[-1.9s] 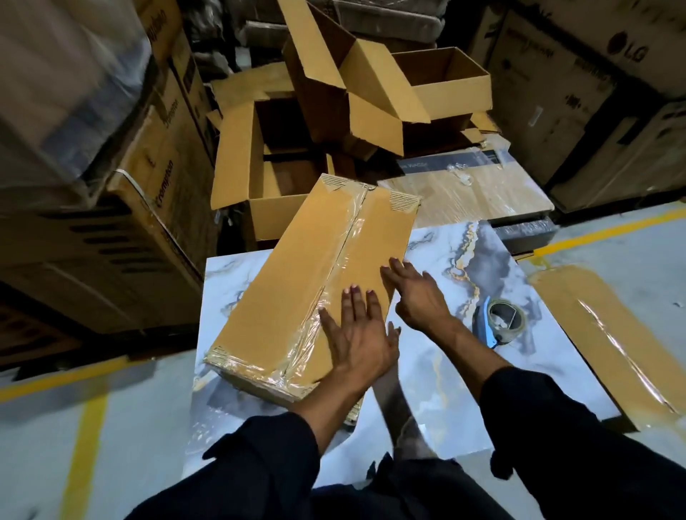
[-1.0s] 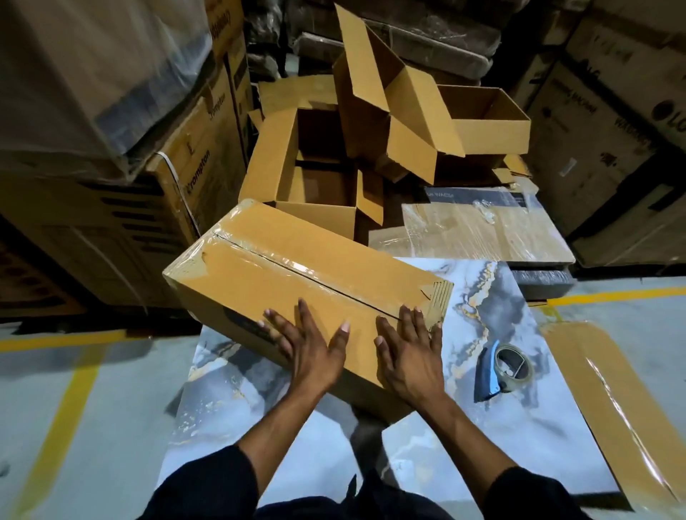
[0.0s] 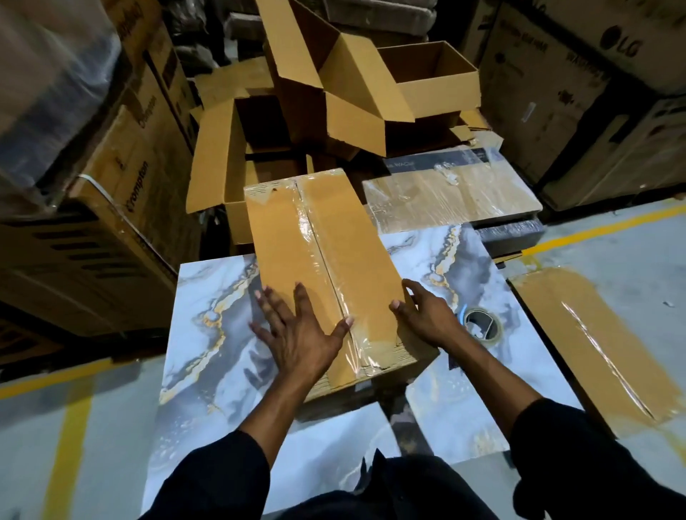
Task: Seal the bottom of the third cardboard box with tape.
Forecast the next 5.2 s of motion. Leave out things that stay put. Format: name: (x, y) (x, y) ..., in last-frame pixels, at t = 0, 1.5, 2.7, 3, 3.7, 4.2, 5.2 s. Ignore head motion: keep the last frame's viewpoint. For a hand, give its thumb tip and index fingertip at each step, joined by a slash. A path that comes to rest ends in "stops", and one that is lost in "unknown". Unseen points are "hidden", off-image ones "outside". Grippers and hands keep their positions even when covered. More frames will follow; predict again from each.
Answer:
blue tape dispenser with tape roll: (479, 326) (430, 278) (391, 354) (394, 357) (387, 352) (382, 355) (438, 341)
left hand: (352, 313)/(296, 282) (357, 285)/(383, 303) (261, 414)/(266, 409) (270, 395)/(271, 410) (287, 404)/(294, 413) (254, 411)/(254, 397) (372, 420)/(359, 369)
right hand: (394, 299)/(403, 285) (437, 263)/(426, 245) (407, 379)/(372, 353) (407, 374)/(376, 355) (395, 374)/(366, 354) (389, 381)/(363, 353) (459, 352)/(434, 348)

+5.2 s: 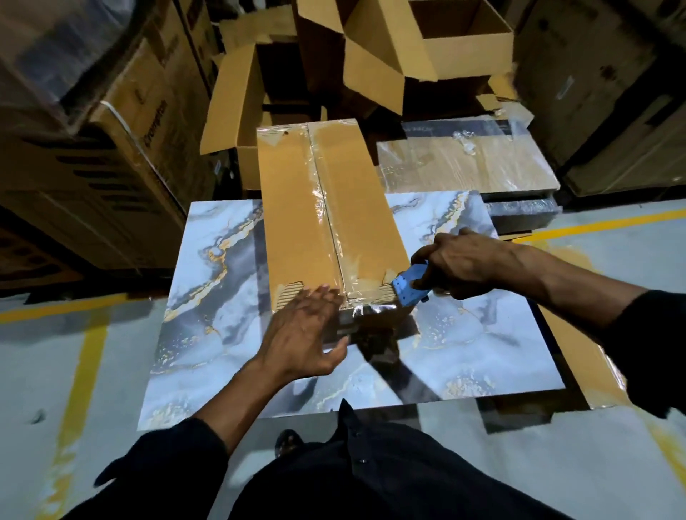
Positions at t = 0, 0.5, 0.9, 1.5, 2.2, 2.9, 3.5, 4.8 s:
taped cardboard box with torn corners: (327, 214) (327, 214) (327, 214) (339, 227) (336, 232) (330, 221) (335, 224) (321, 223)
blue tape dispenser with tape roll: (420, 283) (463, 280) (441, 296) (483, 330) (475, 307) stops
left hand: (346, 338)/(341, 296) (403, 343)/(397, 289) (406, 340)/(400, 291) (453, 326)/(419, 297) (433, 274)/(428, 272) (424, 290)/(426, 266) (422, 307)/(424, 262) (264, 314)/(300, 286)
right hand: (434, 287)/(412, 284) (488, 292)/(462, 282) (466, 303)/(453, 291) (494, 332)/(486, 322) (440, 296)/(437, 265) (364, 333)/(417, 307) (407, 337)/(434, 317) (309, 329)/(337, 279)

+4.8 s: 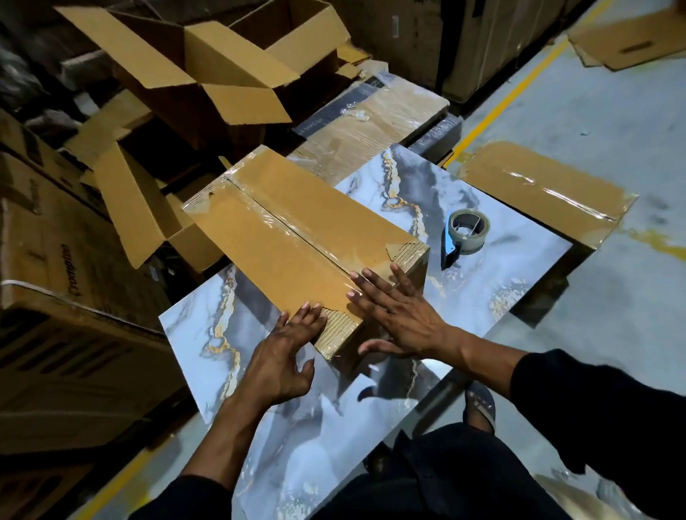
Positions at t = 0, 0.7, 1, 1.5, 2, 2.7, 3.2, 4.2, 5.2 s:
taped cardboard box with torn corners: (305, 247) (305, 247) (305, 247) (305, 247) (305, 247) (305, 247) (305, 247) (307, 244) (280, 301)
left hand: (310, 360)/(324, 312) (332, 368)/(327, 307) (328, 357)/(330, 310) (337, 364)/(330, 313) (345, 353)/(327, 320) (335, 319)/(329, 321) (333, 321)/(330, 318) (377, 318)/(338, 293) (330, 296)/(286, 284)
right hand: (359, 343)/(352, 283) (377, 341)/(340, 293) (387, 347)/(358, 299) (366, 373)/(357, 301) (352, 370)/(356, 303) (337, 359)/(362, 289) (341, 366)/(357, 293) (399, 306)/(431, 243) (334, 271)/(357, 255)

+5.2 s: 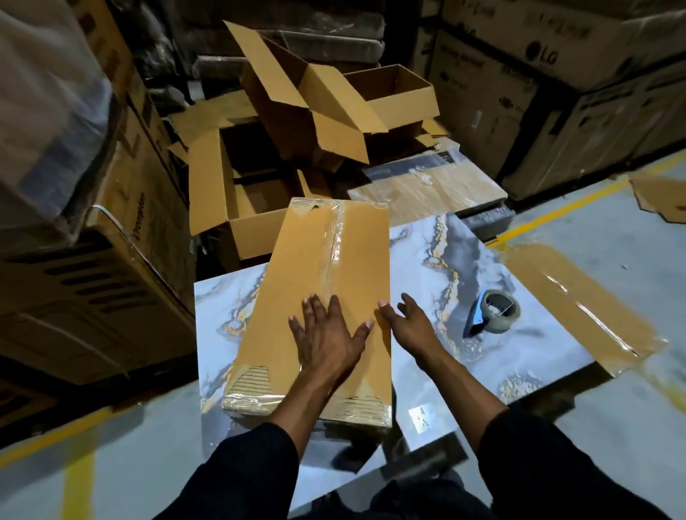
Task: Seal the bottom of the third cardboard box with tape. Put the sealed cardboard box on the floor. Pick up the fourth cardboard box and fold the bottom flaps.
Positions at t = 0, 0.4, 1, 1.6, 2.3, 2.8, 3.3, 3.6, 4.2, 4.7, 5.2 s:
taped cardboard box with torn corners: (322, 306) (328, 314) (411, 239) (556, 234) (586, 309) (540, 316) (531, 316) (516, 257) stops
left hand: (368, 317)/(330, 294) (297, 281)/(275, 288) (434, 195)/(399, 195) (664, 189)/(630, 181) (666, 263)/(643, 267) (631, 260)/(608, 279) (627, 268)/(600, 277) (613, 253)/(604, 257) (444, 240)/(449, 239) (337, 194)/(336, 198) (300, 210)/(285, 203)
right hand: (380, 297)/(399, 292) (385, 314)/(382, 330) (524, 220)/(526, 193) outside outside (657, 263)/(643, 253) (652, 254)/(644, 245) (631, 244)/(620, 241) (495, 222)/(489, 219) (379, 173)/(373, 164) (331, 161)/(329, 133)

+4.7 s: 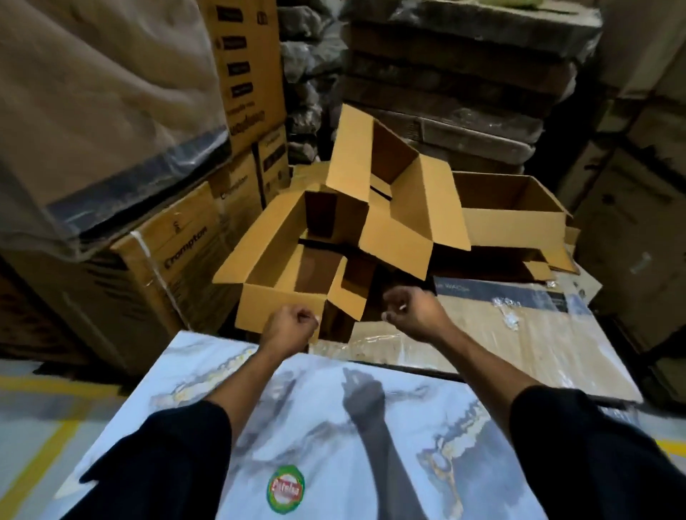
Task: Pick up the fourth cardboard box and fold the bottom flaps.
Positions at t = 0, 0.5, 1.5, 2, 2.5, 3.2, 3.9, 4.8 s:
plain brown cardboard box: (394, 193) (382, 199) (369, 230) (350, 344) (298, 385) (239, 457) (242, 489) (230, 479)
left hand: (316, 320)/(315, 323) (309, 305)/(303, 289) (332, 233)/(304, 215) (265, 376)/(245, 343) (141, 329)/(138, 319) (7, 422)/(68, 365) outside/(154, 459) outside/(163, 482)
right hand: (381, 316)/(384, 298) (365, 266)/(376, 235) (359, 234)/(360, 219) (238, 411)/(238, 360) outside/(227, 506) outside/(58, 502) outside outside

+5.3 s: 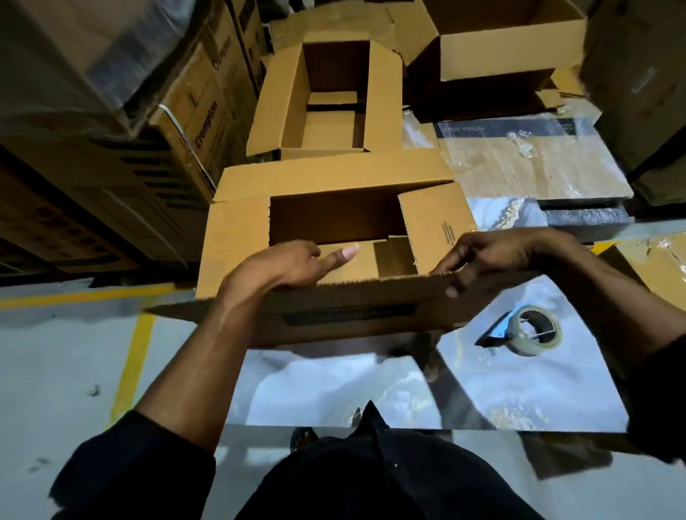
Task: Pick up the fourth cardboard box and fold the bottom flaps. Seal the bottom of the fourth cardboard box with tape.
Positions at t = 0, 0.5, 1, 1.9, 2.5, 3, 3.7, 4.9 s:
blue tape dispenser with tape roll: (527, 330) (527, 330) (527, 330) (527, 330) (527, 330) (527, 330) (531, 328) (328, 208)
plain brown cardboard box: (338, 252) (348, 250) (327, 239) (294, 220) (327, 252) (313, 276) (362, 282) (306, 284)
left hand: (355, 245)/(320, 246) (337, 261)/(315, 232) (268, 213)/(247, 196) (264, 219)/(210, 174) (284, 247)/(263, 219) (406, 305)/(395, 267) (449, 288)/(431, 253) (252, 200)/(304, 230)
right hand: (453, 300)/(433, 290) (421, 252)/(415, 237) (317, 186)/(321, 178) (294, 202)/(297, 196) (426, 225)/(436, 215) (452, 270)/(455, 267) (528, 328)/(513, 304) (365, 198)/(370, 188)

